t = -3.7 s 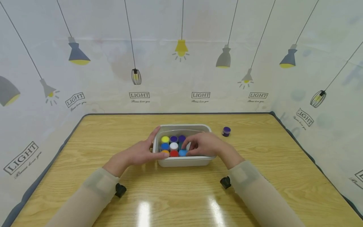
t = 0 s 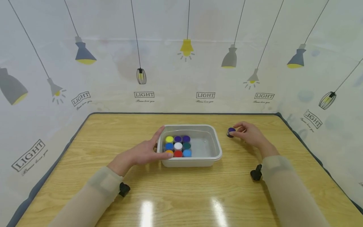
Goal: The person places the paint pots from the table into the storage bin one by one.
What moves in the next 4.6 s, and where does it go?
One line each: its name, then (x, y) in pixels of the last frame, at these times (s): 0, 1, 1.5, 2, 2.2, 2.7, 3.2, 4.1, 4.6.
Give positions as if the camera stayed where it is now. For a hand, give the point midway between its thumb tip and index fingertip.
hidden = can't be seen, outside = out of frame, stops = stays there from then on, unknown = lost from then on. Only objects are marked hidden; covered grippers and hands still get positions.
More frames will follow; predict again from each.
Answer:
purple paint pot: (231, 132) (232, 137) (229, 130) (213, 131) (208, 131) (200, 134) (196, 137) (194, 140) (194, 140)
right hand: (230, 130) (230, 134) (227, 129) (213, 130) (207, 131) (200, 133) (196, 136) stops

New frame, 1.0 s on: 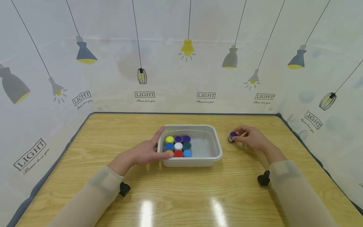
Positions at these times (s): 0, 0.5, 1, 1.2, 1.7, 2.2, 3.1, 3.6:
purple paint pot: (233, 137) (229, 130) (213, 131) (208, 131) (200, 134) (197, 137) (195, 141) (195, 140)
right hand: (230, 134) (227, 130) (213, 131) (207, 131) (200, 133) (196, 136) stops

